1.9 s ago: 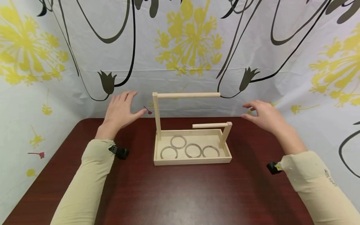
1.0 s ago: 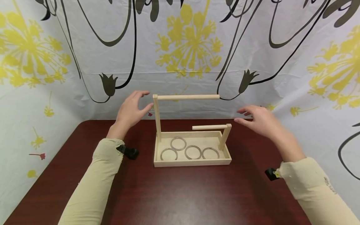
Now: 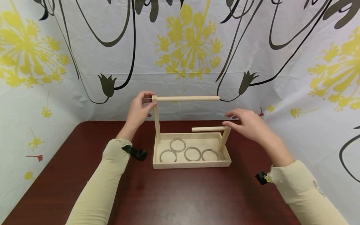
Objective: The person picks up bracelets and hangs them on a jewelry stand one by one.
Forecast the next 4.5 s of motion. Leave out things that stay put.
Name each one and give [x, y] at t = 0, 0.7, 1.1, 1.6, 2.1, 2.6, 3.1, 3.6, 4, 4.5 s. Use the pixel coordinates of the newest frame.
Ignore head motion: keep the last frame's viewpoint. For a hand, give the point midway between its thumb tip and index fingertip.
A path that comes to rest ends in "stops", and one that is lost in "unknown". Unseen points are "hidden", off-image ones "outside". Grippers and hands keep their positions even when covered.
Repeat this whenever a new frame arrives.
right hand: [228, 120] [217, 122] [209, 126] [196, 133] [185, 138] [180, 143] [178, 146] [179, 145] [180, 142] [182, 141]

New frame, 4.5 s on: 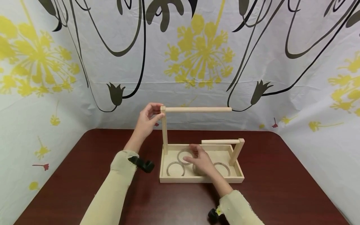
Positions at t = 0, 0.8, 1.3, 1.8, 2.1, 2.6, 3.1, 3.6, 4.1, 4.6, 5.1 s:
translucent pinkish bangle: [185, 157] [184, 157] [184, 157] [181, 156] [179, 153] [176, 150] [178, 145] [182, 142] [186, 134] [201, 127] [211, 124]
right hand: [190, 151] [187, 157] [187, 156] [183, 153] [181, 153] [179, 151] [180, 145] [183, 141] [188, 134] [203, 127] [214, 124]

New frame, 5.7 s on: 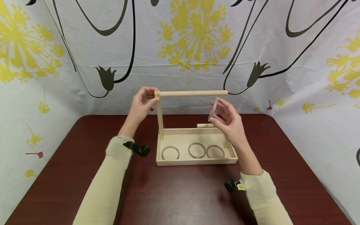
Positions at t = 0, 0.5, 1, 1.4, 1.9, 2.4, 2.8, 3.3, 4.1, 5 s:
translucent pinkish bangle: [214, 109] [218, 108] [221, 107] [223, 107] [225, 106] [227, 104] [227, 103] [226, 98] [220, 97] [214, 96]
right hand: [217, 109] [221, 108] [225, 107] [227, 106] [229, 106] [231, 104] [232, 101] [230, 97] [224, 97] [217, 98]

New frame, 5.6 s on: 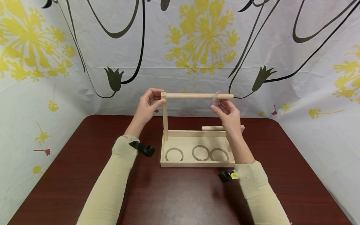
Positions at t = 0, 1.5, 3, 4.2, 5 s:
translucent pinkish bangle: [215, 99] [204, 101] stops
right hand: [218, 102] [208, 103] [212, 104] [215, 111] [212, 117]

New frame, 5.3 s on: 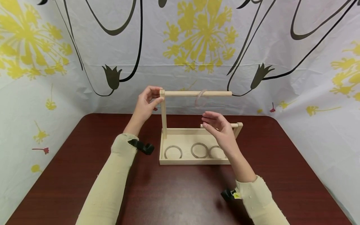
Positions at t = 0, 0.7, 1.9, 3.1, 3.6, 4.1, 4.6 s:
translucent pinkish bangle: [173, 153] [173, 153] [173, 153] [173, 153] [173, 150] [172, 147] [172, 142]
right hand: [207, 119] [197, 130] [187, 143] [177, 151] [175, 150] [174, 147] [174, 142]

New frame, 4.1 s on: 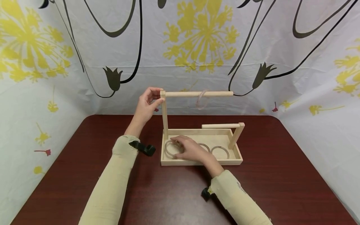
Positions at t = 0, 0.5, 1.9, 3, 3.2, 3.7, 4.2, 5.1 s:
translucent pinkish bangle: [173, 148] [173, 143] [178, 140] [198, 125] [203, 120] [215, 113] [227, 104] [226, 96]
right hand: [175, 148] [175, 143] [181, 141] [201, 124] [207, 121] [219, 112] [232, 103] [231, 95]

